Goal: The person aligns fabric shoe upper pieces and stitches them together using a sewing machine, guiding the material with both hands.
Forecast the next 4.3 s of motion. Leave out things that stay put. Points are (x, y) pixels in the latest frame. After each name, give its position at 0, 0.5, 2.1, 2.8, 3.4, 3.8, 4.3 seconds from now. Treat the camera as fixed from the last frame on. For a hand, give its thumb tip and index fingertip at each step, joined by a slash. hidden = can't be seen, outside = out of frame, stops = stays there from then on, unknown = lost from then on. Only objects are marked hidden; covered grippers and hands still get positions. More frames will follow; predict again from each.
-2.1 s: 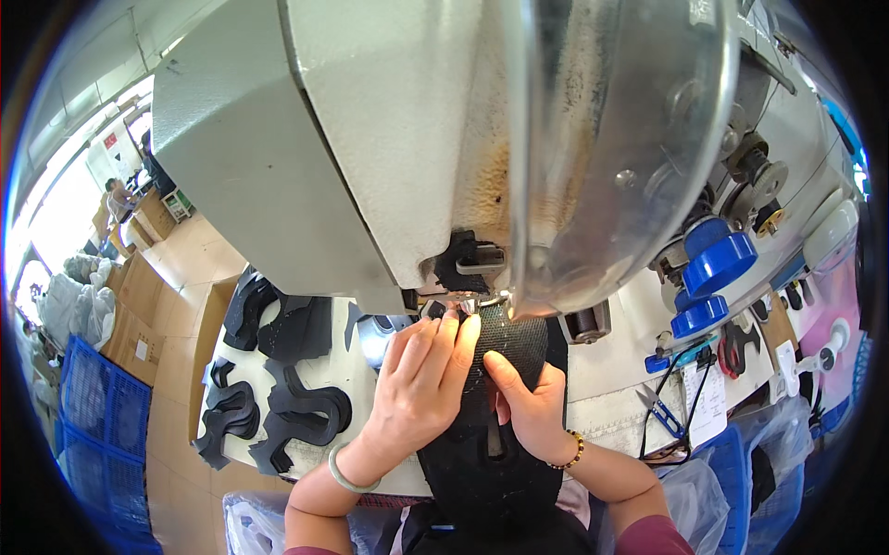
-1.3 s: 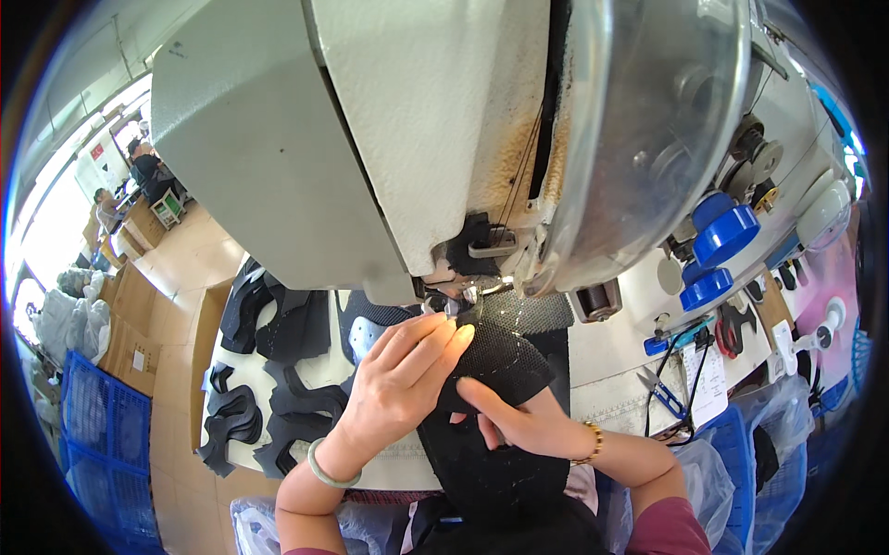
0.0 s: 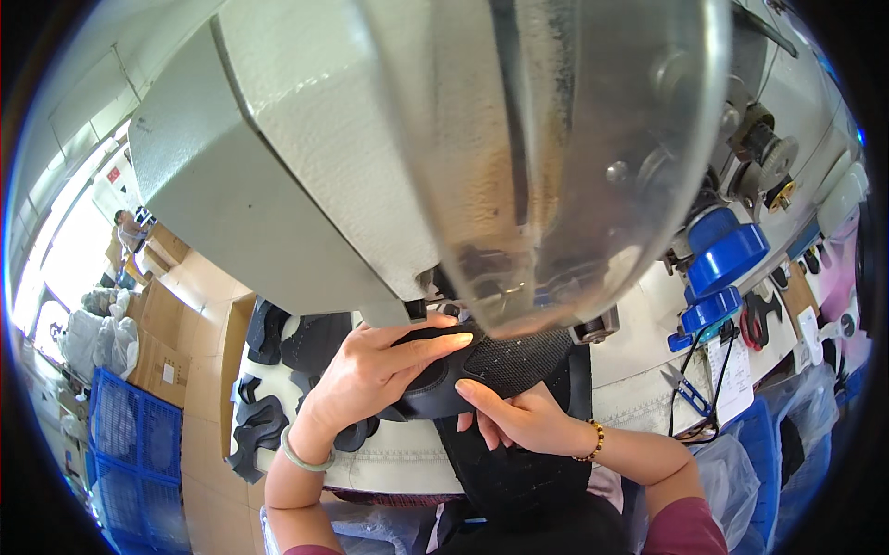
black mesh shoe upper: (472, 369) (466, 373) (512, 382) (524, 366) (528, 369) (536, 359) (524, 351)
left hand: (432, 356)/(460, 337) (440, 352)/(463, 331) (478, 364)/(477, 331) (462, 374)/(486, 355) (469, 401)/(490, 395) (479, 386)/(499, 381) (464, 366)/(492, 352)
right hand: (465, 390)/(464, 408) (476, 382)/(467, 401) (516, 355)/(497, 368) (577, 352)/(596, 373) (566, 362)/(589, 379) (567, 334)/(573, 349) (565, 320)/(567, 316)

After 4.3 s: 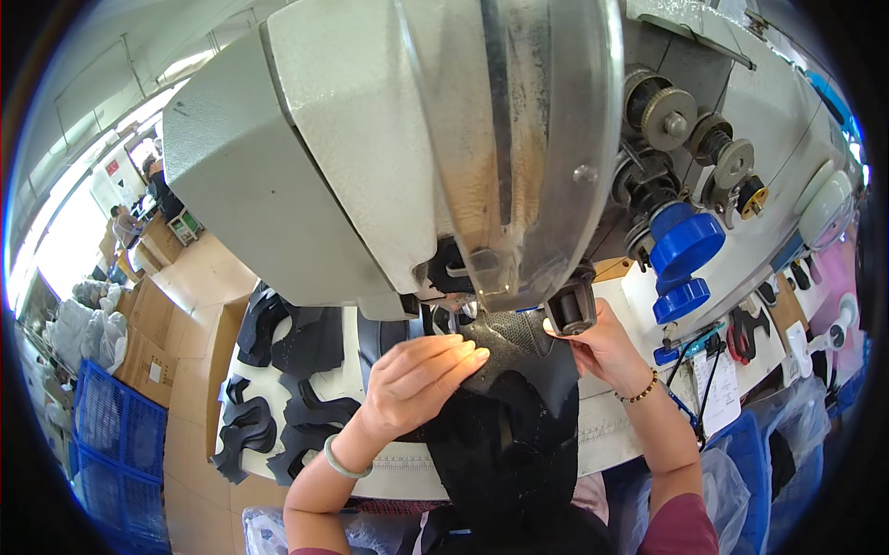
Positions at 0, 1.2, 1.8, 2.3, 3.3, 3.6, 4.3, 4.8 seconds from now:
black mesh shoe upper: (511, 358) (495, 362) (491, 342) (491, 337) (488, 345) (494, 342) (499, 344) (576, 338)
left hand: (452, 371)/(480, 357) (451, 358)/(446, 338) (478, 403)/(494, 373) (470, 392)/(490, 371) (461, 374)/(482, 354) (466, 362)/(477, 351) (483, 348)/(473, 345) (474, 351)/(476, 339)
right hand: (551, 330)/(554, 326) (532, 340)/(539, 363) (510, 370)/(513, 367) (525, 351)/(520, 359) (554, 295)/(542, 275) (561, 279)/(544, 277) (560, 295)/(544, 295) (552, 347)/(547, 342)

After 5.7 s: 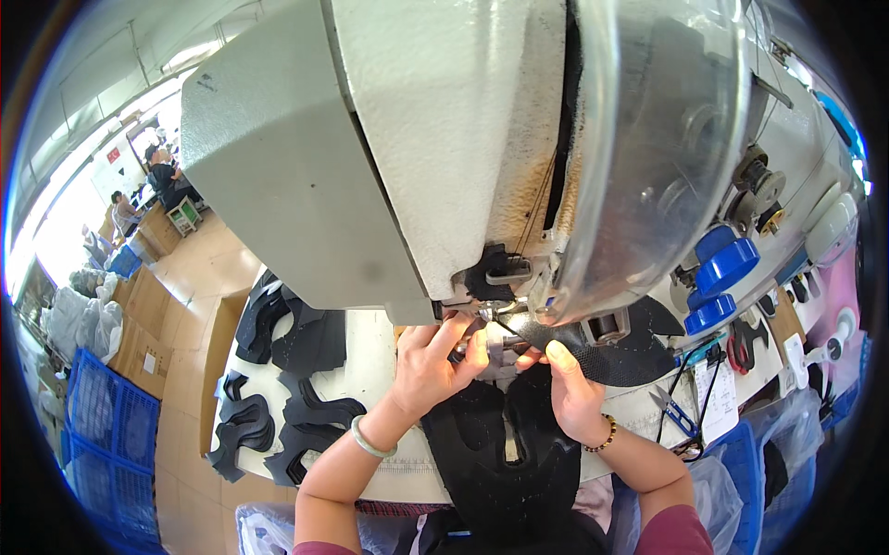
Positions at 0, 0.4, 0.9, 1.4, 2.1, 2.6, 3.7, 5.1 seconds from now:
black mesh shoe upper: (604, 354) (616, 361) (591, 334) (250, 212) (297, 334) stops
black mesh shoe upper: (506, 447) (506, 447) (506, 447) (506, 447) (482, 451) (463, 446) (542, 401) (549, 410)
left hand: (478, 339)/(470, 319) (464, 334)/(465, 322) (426, 215)/(421, 194) (259, 245)/(261, 251) (454, 446)/(426, 418) (392, 437)/(375, 414) (477, 384)/(516, 362) (503, 424)/(524, 411)
right hand: (556, 353)/(527, 343) (553, 355)/(531, 343) (571, 310)/(552, 335) (626, 286)/(605, 292) (493, 439)/(512, 393) (473, 407)/(475, 401) (560, 321)/(557, 323) (564, 340)/(544, 331)

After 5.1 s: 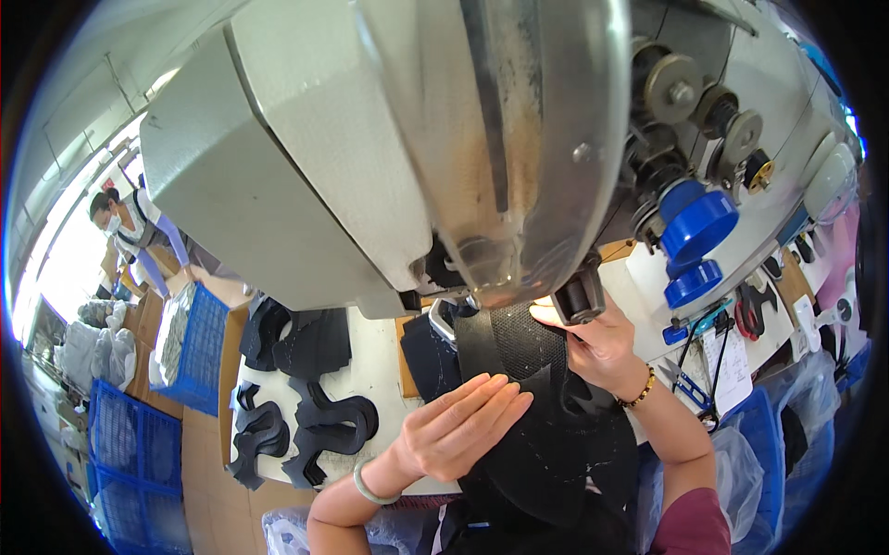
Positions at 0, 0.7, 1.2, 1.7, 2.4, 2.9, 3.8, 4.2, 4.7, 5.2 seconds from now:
black mesh shoe upper: (535, 395) (539, 383) (515, 378) (530, 375) (515, 343) (503, 352) (521, 340) (498, 352) (496, 342) (494, 340)
left hand: (502, 410)/(522, 396) (486, 376)/(506, 351) (442, 376)/(464, 340) (506, 384)/(477, 365) (468, 374)/(466, 348) (454, 335)/(451, 312) (463, 333)/(457, 307) (484, 383)/(478, 341) (477, 366)/(484, 320) (480, 361)/(494, 329)
right hand: (560, 321)/(536, 313) (543, 310)/(546, 279) (537, 309)/(545, 275) (553, 312)/(551, 292) (572, 340)/(562, 337) (549, 352)/(536, 336) (490, 415)/(502, 350) (542, 357)/(526, 323) (564, 332)/(518, 309) (571, 329)/(524, 309)

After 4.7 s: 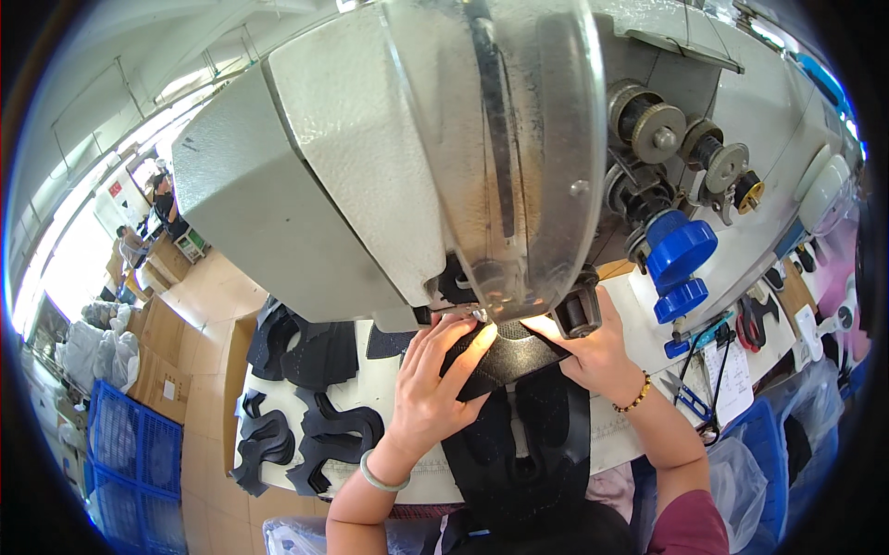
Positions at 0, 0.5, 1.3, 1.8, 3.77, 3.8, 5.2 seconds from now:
black mesh shoe upper: (500, 354) (502, 353) (504, 350) (528, 362) (504, 382) (511, 380) (492, 425)
left hand: (482, 377)/(489, 334) (485, 373)/(499, 342) (486, 368)/(488, 353) (487, 359)/(498, 342) (466, 368)/(480, 351) (466, 367)/(479, 350) (301, 399)/(307, 409)
right hand: (567, 345)/(523, 323) (574, 343)/(528, 323) (546, 346)/(530, 334) (572, 338)/(574, 302) (554, 324)/(561, 310) (564, 304)/(573, 281) (524, 385)/(540, 356)

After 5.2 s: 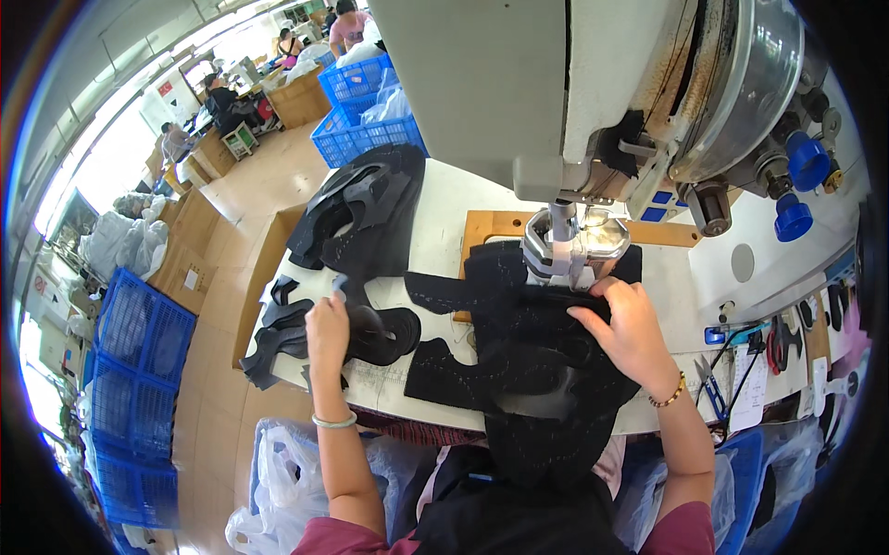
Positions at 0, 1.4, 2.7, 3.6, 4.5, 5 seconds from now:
black mesh shoe upper: (535, 354) (614, 275) (636, 276) (633, 283) (604, 278) (593, 281)
black curved overlay piece: (364, 322) (591, 302) (599, 307) (593, 304) (596, 289) (605, 265)
left hand: (334, 294)/(336, 307) (543, 272)/(530, 252) (524, 281)/(517, 265) (539, 288)/(525, 232) (556, 266)/(532, 239) (559, 263)/(556, 255)
right hand: (577, 318)/(598, 294) (598, 342)/(602, 331) (597, 345)/(623, 343) (596, 336)/(593, 318) (618, 303)/(615, 295) (621, 275)/(628, 269)

